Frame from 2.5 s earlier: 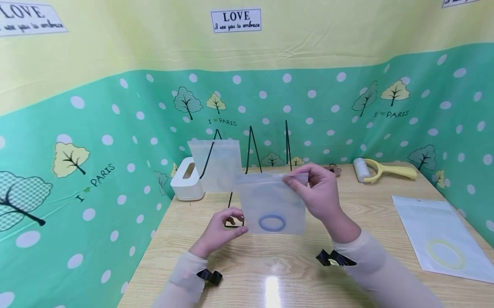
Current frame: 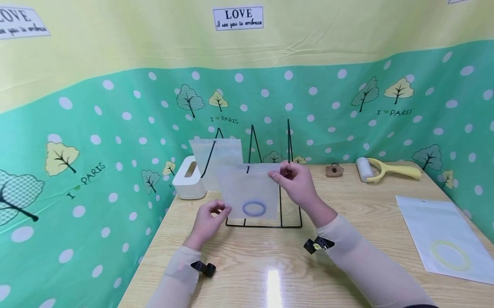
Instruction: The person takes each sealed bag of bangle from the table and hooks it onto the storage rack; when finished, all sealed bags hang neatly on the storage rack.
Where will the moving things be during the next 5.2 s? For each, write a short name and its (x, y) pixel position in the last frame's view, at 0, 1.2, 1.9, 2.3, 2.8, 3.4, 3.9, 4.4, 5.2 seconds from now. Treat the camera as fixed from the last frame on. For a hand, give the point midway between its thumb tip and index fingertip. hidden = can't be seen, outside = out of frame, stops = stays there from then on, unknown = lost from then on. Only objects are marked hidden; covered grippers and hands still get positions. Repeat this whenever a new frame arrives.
translucent sealed bag with blue bangle: (249, 192) (253, 175) (253, 168) stops
left hand: (227, 210) (227, 190) (229, 184) (230, 183) (229, 183) (227, 184) (224, 191) (223, 206) (222, 219)
right hand: (270, 176) (271, 154) (271, 148) (271, 147) (272, 146) (278, 148) (306, 154) (360, 155) (427, 155)

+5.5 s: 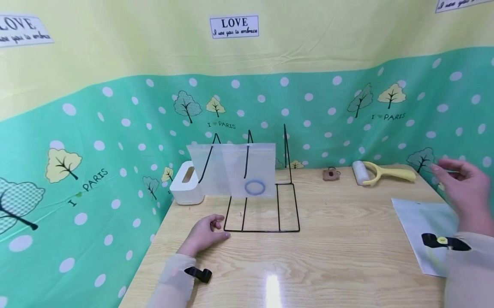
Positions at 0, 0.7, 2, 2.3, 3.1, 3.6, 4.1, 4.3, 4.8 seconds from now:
translucent sealed bag with yellow bangle: (429, 229) (429, 229) (422, 232) (420, 233) (417, 234) (415, 235) (416, 234) (419, 232) (396, 213)
right hand: (438, 163) (431, 189) (415, 198) (418, 197) (418, 203) (418, 204) (422, 207) (426, 204) (425, 187)

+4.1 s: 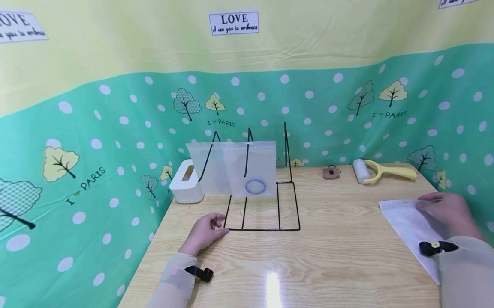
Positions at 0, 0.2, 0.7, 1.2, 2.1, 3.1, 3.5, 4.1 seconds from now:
translucent sealed bag with yellow bangle: (421, 234) (423, 233) (400, 212) (398, 206) (390, 190) (361, 183) (352, 181) (348, 192)
right hand: (423, 205) (427, 202) (426, 186) (430, 174) (423, 163) (395, 156) (388, 155) (381, 162)

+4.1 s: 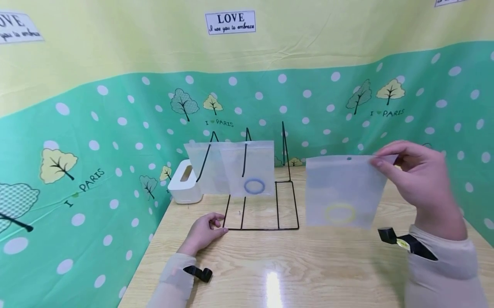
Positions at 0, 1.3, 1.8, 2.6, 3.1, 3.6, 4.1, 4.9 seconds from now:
translucent sealed bag with yellow bangle: (345, 191) (305, 197) (294, 199) (284, 199) (284, 195) (283, 189) (282, 179) (282, 169)
left hand: (222, 225) (224, 222) (242, 222) (257, 225) (258, 220) (257, 214) (256, 204) (257, 192)
right hand: (377, 160) (330, 170) (316, 172) (304, 171) (304, 166) (302, 161) (300, 151) (297, 141)

